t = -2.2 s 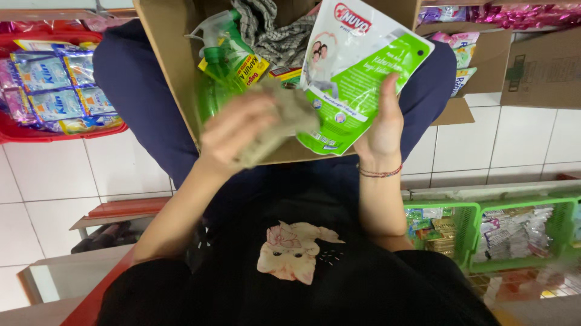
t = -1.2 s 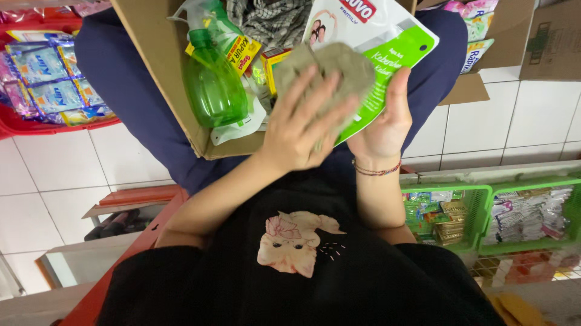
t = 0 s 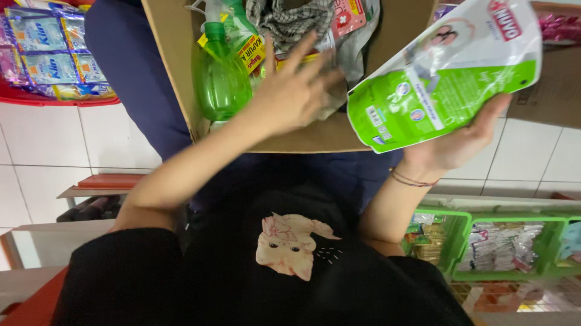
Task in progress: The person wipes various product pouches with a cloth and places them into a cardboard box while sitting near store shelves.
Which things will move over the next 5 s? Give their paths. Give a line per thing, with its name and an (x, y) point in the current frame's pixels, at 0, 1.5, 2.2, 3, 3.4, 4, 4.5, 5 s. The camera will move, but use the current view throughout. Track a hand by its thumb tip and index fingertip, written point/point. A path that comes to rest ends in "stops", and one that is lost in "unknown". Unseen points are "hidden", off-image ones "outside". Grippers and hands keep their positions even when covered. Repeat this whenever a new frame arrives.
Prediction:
green and white Nuvo pouch: (447, 81) (361, 86) (381, 42) (423, 71) (421, 68) (385, 63) (353, 95) (365, 88)
checkered cloth: (290, 20) (335, 53) (336, 95) (315, 122) (340, 132) (299, 63) (357, 8) (358, 10)
left hand: (315, 99)/(330, 69) (346, 94)/(356, 29) (345, 135)/(379, 127) (308, 130)/(311, 89) (344, 162)/(347, 134) (286, 90)/(309, 57) (341, 90)/(359, 28) (346, 85)/(371, 49)
right hand: (505, 100)/(489, 51) (390, 93)/(362, 71) (433, 68)/(404, 41) (464, 79)/(444, 47) (413, 85)/(392, 41) (421, 85)/(397, 51) (372, 122)/(351, 84) (400, 108)/(372, 77)

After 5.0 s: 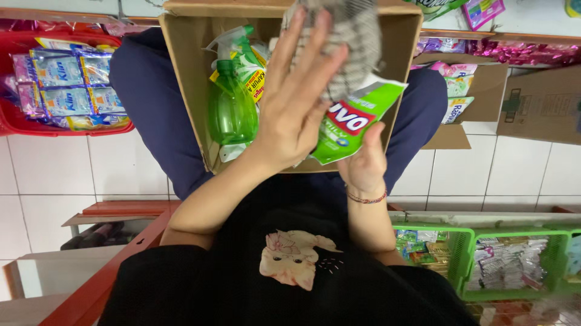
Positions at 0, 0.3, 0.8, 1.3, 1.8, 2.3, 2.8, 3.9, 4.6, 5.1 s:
green and white Nuvo pouch: (354, 109) (374, 82) (430, 82) (435, 91) (463, 30) (484, 28) outside outside outside hidden
checkered cloth: (340, 45) (334, 113) (291, 95) (326, 118) stops
left hand: (336, 107)/(354, 76) (350, 161)/(372, 157) (296, 125)/(316, 117) (382, 131)/(380, 80) (415, 90)/(411, 30) outside outside outside (365, 81)/(366, 66) (324, 62)/(317, 52)
right hand: (386, 124)/(359, 99) (417, 124)/(389, 89) (486, 108)/(461, 72) (490, 120)/(518, 85) (455, 85)/(529, 37) outside outside outside (469, 113)/(464, 99) (414, 135)/(405, 121)

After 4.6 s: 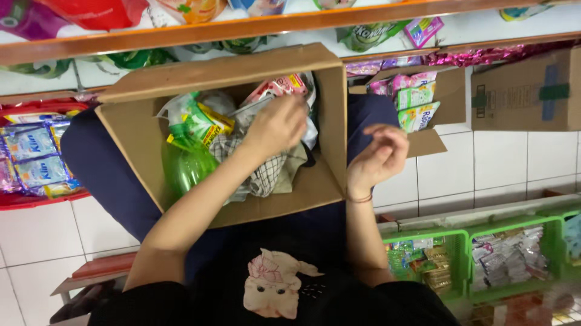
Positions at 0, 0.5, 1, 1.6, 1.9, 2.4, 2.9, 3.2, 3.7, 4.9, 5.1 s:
beige cloth: (292, 168) (292, 168) (292, 168) (292, 168) (292, 168) (260, 155) (241, 154) (260, 189) (220, 203) (248, 213) (251, 168)
checkered cloth: (259, 168) (259, 168) (259, 168) (259, 168) (236, 132) (201, 150) stops
pink Zen pouch: (280, 89) (281, 85) (272, 94) (355, 130) (355, 145) (329, 155) (288, 168) (287, 136) (298, 136) (278, 138) (284, 139)
left hand: (301, 118)/(299, 106) (273, 97)/(266, 88) (260, 101)/(254, 99) (287, 160)/(290, 150) (259, 178)/(272, 153) (241, 146)/(244, 138) (271, 179)/(262, 147) (270, 206)/(276, 188) (244, 209)/(229, 173) (259, 221)/(264, 208) (274, 210)/(263, 166)
right hand: (388, 146)/(386, 130) (340, 173)/(334, 159) (313, 147)/(317, 137) (357, 140)/(352, 117) (364, 151)/(356, 129) (342, 161)/(330, 141) (293, 172)/(270, 147) (322, 143)/(289, 121) (323, 150)/(305, 107) (304, 129)/(281, 113) (293, 147)/(264, 128)

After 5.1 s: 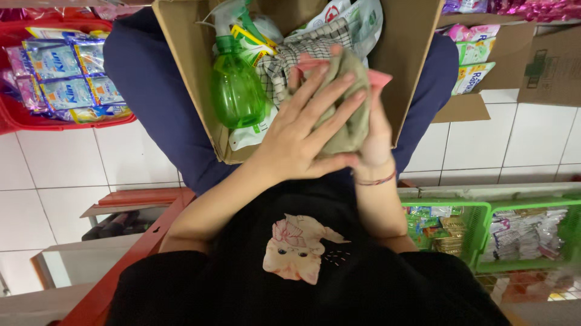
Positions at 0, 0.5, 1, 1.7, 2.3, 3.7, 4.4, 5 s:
beige cloth: (340, 104) (325, 69) (324, 123) (341, 121) hidden hidden hidden hidden
checkered cloth: (295, 56) (295, 56) (295, 56) (295, 56) (351, 66) (328, 121) (323, 122) (370, 47)
pink Zen pouch: (368, 80) (352, 100) (356, 75) (418, 84) (403, 72) (397, 74) (417, 72) (370, 111)
left hand: (352, 158)/(353, 103) (337, 110)/(340, 60) (325, 144)/(344, 125) (343, 123)/(354, 92) (336, 82)/(342, 27) (338, 144)/(324, 84) (312, 149)/(334, 128) (354, 104)/(362, 58)
right hand: (380, 89)/(344, 64) (366, 98)/(328, 68) (408, 76)/(389, 39) (471, 80)/(446, 56) (416, 83)/(407, 56) (440, 75)/(422, 39) (456, 76)/(410, 40) (380, 112)/(346, 88)

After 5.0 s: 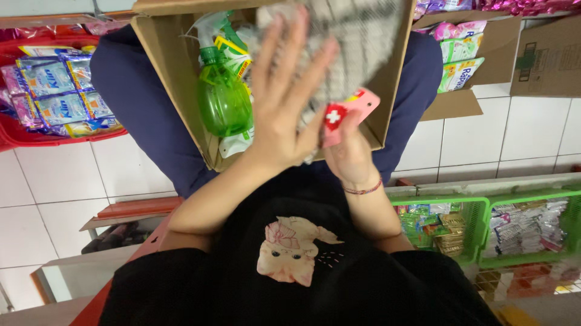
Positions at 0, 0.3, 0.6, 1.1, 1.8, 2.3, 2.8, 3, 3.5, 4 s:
checkered cloth: (340, 50) (332, 107) (284, 104) (277, 126) stops
pink Zen pouch: (345, 113) (369, 59) (405, 65) (313, 109) outside outside outside outside outside hidden
left hand: (326, 107)/(329, 61) (315, 130)/(344, 120) (290, 130)/(309, 112) (293, 140)/(280, 93) outside outside outside outside outside (211, 105)/(197, 82)
right hand: (356, 113)/(323, 91) (423, 80)/(380, 48) (481, 69)/(447, 12) (362, 113)/(340, 72) (64, 24)/(54, 11) outside outside outside outside (203, 18)/outside

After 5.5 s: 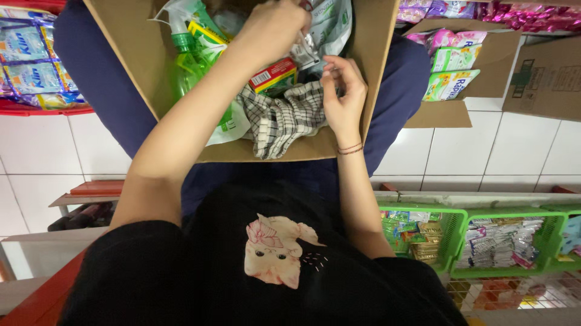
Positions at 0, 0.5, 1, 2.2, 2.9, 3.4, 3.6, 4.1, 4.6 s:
beige cloth: hidden hidden hidden (324, 92) (336, 45) (312, 120) (279, 119) (290, 136) (310, 105)
checkered cloth: (283, 118) (283, 118) (276, 113) (284, 61) stops
white Giv pouch: (307, 45) (301, 49) (357, 77) (411, 98) (350, 102) (369, 65) (390, 73) (357, 85) (353, 59)
left hand: (299, 33)/(299, 31) (280, 76)/(276, 69) (282, 122)/(276, 103) (316, 100)/(316, 92) (349, 86)/(356, 40) (311, 142)/(335, 136) (276, 136)/(280, 114) (302, 153)/(300, 124) (318, 154)/(334, 126)
right hand: (328, 73)/(326, 60) (346, 60)/(303, 71) (350, 91)/(363, 65) (448, 110)/(439, 84) (376, 101)/(350, 71) (447, 83)/(432, 35) (477, 85)/(462, 31) (387, 82)/(396, 48) (386, 79)/(358, 53)

